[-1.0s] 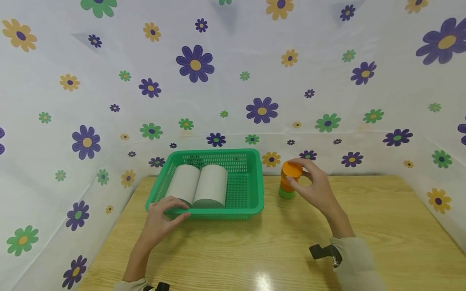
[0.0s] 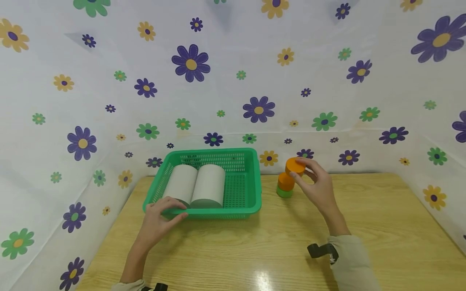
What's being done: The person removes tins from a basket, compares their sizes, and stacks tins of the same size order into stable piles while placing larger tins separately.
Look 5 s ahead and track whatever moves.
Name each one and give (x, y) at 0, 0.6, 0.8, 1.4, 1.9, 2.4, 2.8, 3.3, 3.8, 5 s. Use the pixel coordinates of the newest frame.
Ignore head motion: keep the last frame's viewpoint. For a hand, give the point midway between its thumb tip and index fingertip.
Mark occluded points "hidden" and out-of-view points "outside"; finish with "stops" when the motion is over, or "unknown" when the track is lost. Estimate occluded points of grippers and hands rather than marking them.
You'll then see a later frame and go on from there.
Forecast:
small orange tin: (295, 167) (291, 170) (289, 171) stops
right hand: (294, 168) (290, 170) (288, 170) (288, 173) (289, 173) (293, 170) (289, 170) (278, 174) (265, 177) (225, 173)

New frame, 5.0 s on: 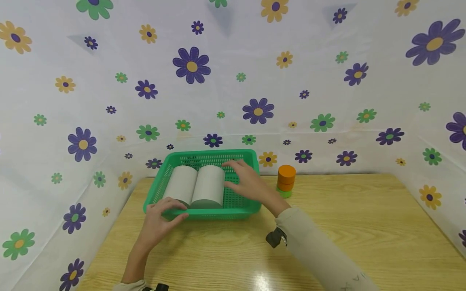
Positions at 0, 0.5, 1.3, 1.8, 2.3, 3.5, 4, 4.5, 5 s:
large white tin: (208, 187) (208, 187) (208, 187) (208, 187) (211, 185) (219, 168) (229, 167) (246, 168) (261, 173)
right hand: (225, 174) (212, 171) unknown

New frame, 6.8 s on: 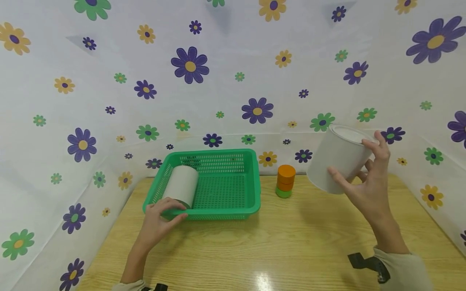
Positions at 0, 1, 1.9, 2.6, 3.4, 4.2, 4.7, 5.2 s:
large white tin: (339, 158) (334, 178) (327, 181) (325, 174) stops
right hand: (346, 156) (334, 170) (327, 171) (326, 172) (336, 169) (317, 177) (297, 177) (272, 180)

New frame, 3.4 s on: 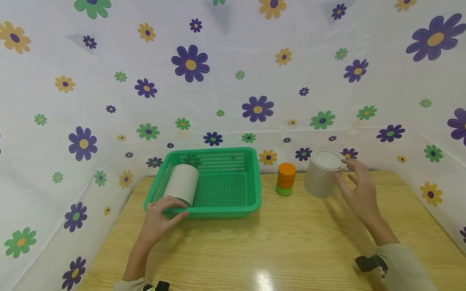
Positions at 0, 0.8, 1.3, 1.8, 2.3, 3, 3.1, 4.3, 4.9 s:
right hand: (336, 167) (317, 174) (297, 175) (273, 178) (247, 180) (218, 172) (215, 172) (192, 169) (188, 171)

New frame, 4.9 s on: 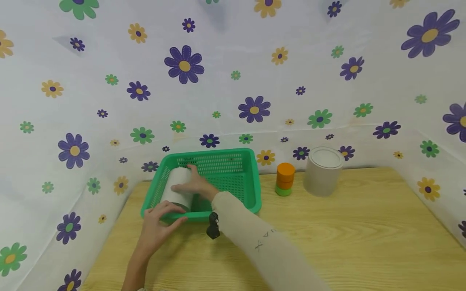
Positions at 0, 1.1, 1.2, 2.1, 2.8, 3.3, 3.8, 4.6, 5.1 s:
large white tin: (178, 189) (179, 187) (180, 185) (190, 169) (203, 173) (217, 179) (234, 184) (268, 194) (284, 200)
right hand: (185, 174) (183, 174) (184, 172) (191, 157) (205, 159) (222, 164) (241, 170) (277, 184) (294, 192)

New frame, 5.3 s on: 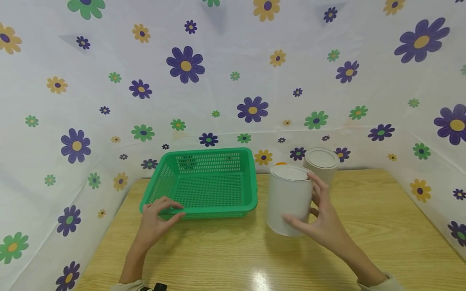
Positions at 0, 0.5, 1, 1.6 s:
large white tin: (290, 200) (308, 208) (320, 211) (334, 206)
right hand: (297, 193) (314, 200) (325, 203) (338, 202)

